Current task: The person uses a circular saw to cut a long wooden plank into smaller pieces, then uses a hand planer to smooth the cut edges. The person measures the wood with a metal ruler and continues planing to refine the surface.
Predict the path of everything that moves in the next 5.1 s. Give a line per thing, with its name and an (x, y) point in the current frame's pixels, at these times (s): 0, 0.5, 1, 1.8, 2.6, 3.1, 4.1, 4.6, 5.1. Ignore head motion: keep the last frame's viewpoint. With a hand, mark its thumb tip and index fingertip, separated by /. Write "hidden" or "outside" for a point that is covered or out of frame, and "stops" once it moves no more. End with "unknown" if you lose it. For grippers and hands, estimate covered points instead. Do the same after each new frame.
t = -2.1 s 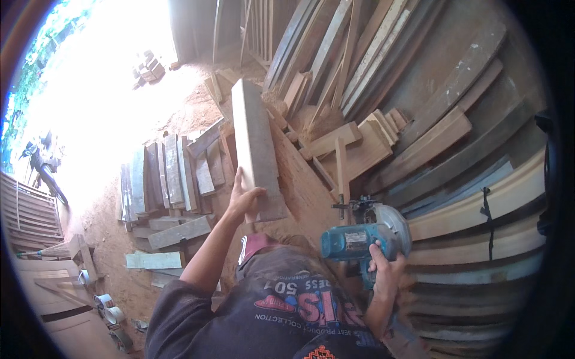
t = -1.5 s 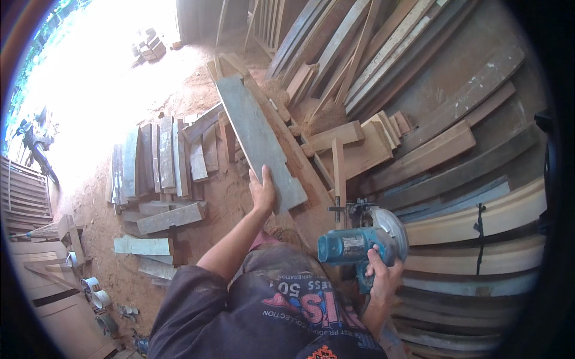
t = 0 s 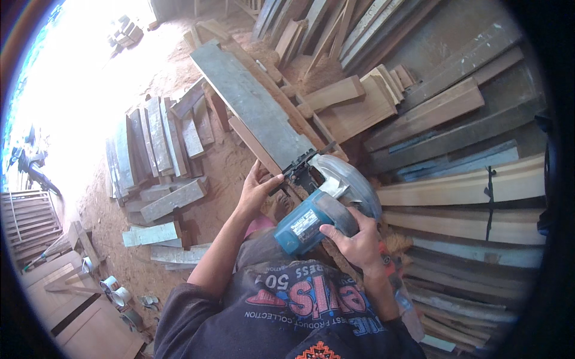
teal circular saw with guide fence: (328, 206) (329, 202) (321, 197) (317, 190) (315, 184) (313, 182) (311, 177) (309, 175) (309, 172)
left hand: (282, 176)/(271, 155) (286, 179)/(265, 155) (282, 173)/(257, 152) (275, 170)/(252, 147) (271, 166)/(246, 147) (271, 164)/(251, 143) (268, 162)/(249, 141) (267, 161)/(250, 139) (264, 160)/(247, 136)
right hand: (321, 228)/(330, 214) (331, 214)/(335, 227) (325, 208)/(330, 220) (318, 202)/(324, 215) (311, 198)/(319, 210) (310, 195)/(320, 207) (307, 192)/(314, 204) (305, 190)/(314, 203) (302, 186)/(311, 199)

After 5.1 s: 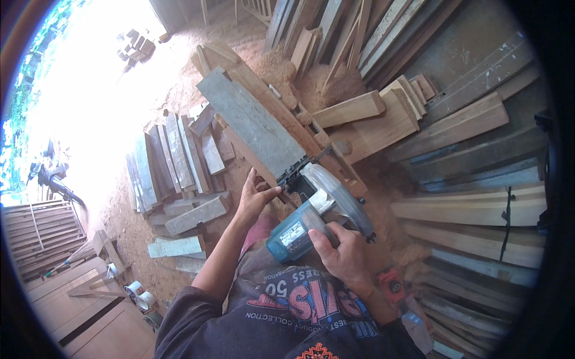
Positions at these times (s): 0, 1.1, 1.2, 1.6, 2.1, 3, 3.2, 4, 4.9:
teal circular saw with guide fence: (319, 215) (315, 209) (315, 208) (313, 206) (312, 205) (308, 202) (307, 200) (302, 196) (293, 189)
left hand: (279, 190)/(263, 164) (278, 184)/(262, 162) (277, 184)/(262, 161) (276, 183)/(260, 159) (273, 183)/(258, 159) (271, 181)/(255, 156) (270, 181)/(255, 156) (266, 177)/(252, 154) (261, 173)/(246, 150)
right hand: (310, 232)/(321, 239) (306, 226)/(318, 233) (306, 225)/(317, 233) (304, 224)/(316, 232) (302, 222)/(315, 231) (298, 220)/(310, 227) (297, 219)/(309, 226) (291, 214)/(305, 223) (283, 208)/(298, 217)

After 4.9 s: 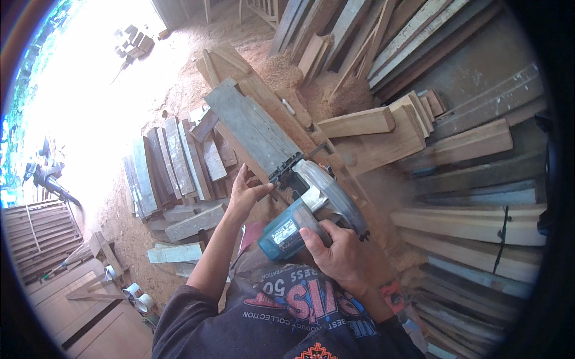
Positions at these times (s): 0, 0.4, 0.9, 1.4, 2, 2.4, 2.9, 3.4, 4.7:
teal circular saw with guide fence: (311, 210) (307, 207) (304, 205) (301, 203) (298, 201) (296, 199) (293, 197) (290, 194) (282, 186)
left hand: (271, 186)/(254, 161) (269, 186)/(253, 160) (267, 185)/(249, 157) (265, 182)/(252, 158) (262, 179)/(246, 156) (261, 177)/(244, 154) (258, 176)/(242, 154) (256, 174)/(238, 152) (250, 169)/(230, 143)
right hand: (302, 230)/(314, 236) (298, 228)/(311, 234) (296, 226)/(307, 232) (294, 224)/(304, 231) (287, 225)/(301, 230) (284, 224)/(298, 229) (281, 221)/(296, 227) (278, 219)/(293, 225) (270, 210)/(286, 216)

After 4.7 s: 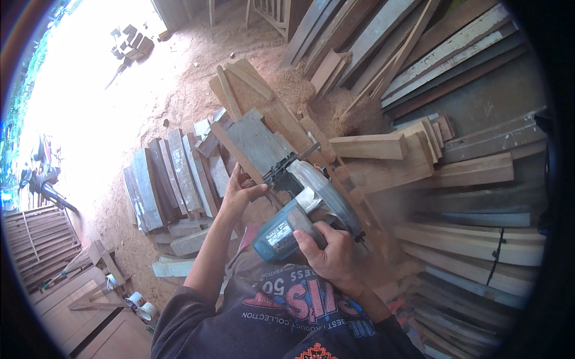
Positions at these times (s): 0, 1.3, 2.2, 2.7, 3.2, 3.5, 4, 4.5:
teal circular saw with guide fence: (305, 210) (297, 201) (296, 199) (295, 198) (295, 195) (291, 193) (291, 191) (287, 183)
left hand: (266, 188)/(243, 159) (260, 181)/(238, 154) (255, 177)/(241, 152) (254, 175)/(232, 149) (252, 173)/(230, 151) (250, 170)/(244, 160) (237, 165)/(239, 160) (232, 159)/(235, 155)
right hand: (296, 234)/(308, 237) (288, 225)/(302, 232) (280, 224)/(299, 230) (279, 223)/(297, 226) (280, 220)/(297, 223) (275, 218)/(292, 219) (256, 215)/(277, 215) (248, 205)/(272, 210)

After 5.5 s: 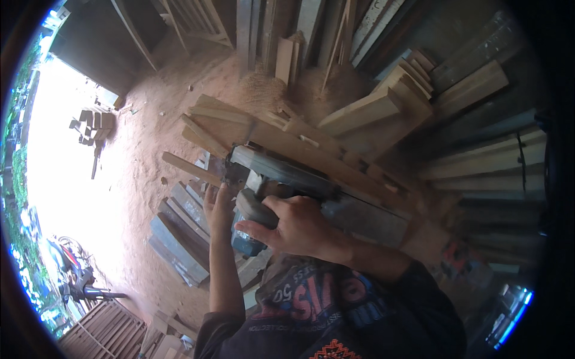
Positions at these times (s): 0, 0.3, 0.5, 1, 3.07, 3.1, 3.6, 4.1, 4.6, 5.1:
teal circular saw with guide fence: (266, 188) (259, 184) (252, 181) (242, 175) (204, 163) (206, 166) (265, 298) (353, 341) (353, 328) (340, 334)
left hand: (223, 185)/(222, 180) (216, 183)/(217, 177) (213, 181)/(214, 174) (203, 177)/(210, 171) (161, 159)/(154, 150) (158, 161)/(149, 152) (228, 273)/(214, 261) (329, 316)/(323, 308) (368, 303)/(366, 306) (374, 300)/(365, 306)
right hand: (242, 229)/(269, 217) (232, 228)/(265, 216) (225, 225)/(258, 213) (213, 220)/(246, 207) (205, 192)/(207, 176) (211, 196)/(212, 180) (291, 285)/(285, 275) (360, 324)/(352, 320) (356, 316)/(350, 312) (341, 326)/(337, 324)

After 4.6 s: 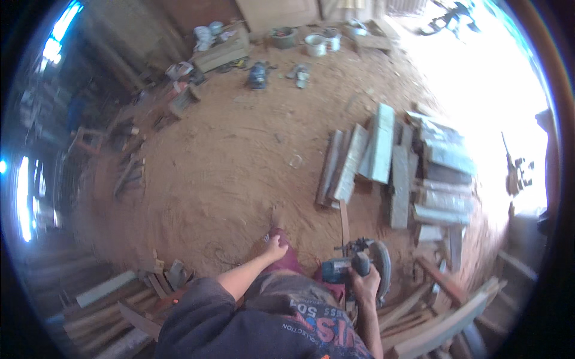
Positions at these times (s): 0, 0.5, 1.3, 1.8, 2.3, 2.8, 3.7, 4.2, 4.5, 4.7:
teal circular saw with guide fence: (361, 267) (295, 192) (298, 178) (303, 183) (303, 183) (303, 183) hidden hidden hidden hidden
narrow notched wood offcut strip: hidden hidden hidden hidden (464, 334) (453, 329) (491, 306) (449, 233) (523, 204) (541, 192)
left hand: (288, 246)/(277, 234) (282, 252)/(274, 231) (274, 246)/(269, 237) (278, 246)/(274, 239) (311, 245)/(309, 234) (382, 275)/(379, 264) (465, 294)/(458, 293) (450, 236)/(445, 240) (483, 224)/(482, 225) (547, 189)/(540, 197)
right hand: (351, 269)/(359, 266) (297, 199)/(299, 196) (293, 194)/(301, 191) (326, 237)/(329, 239) (436, 344)/(441, 349) (425, 353)/(414, 350) (462, 331)/(459, 325) (439, 283)/(434, 280) (414, 303)/(409, 301) (421, 301)/(416, 298)

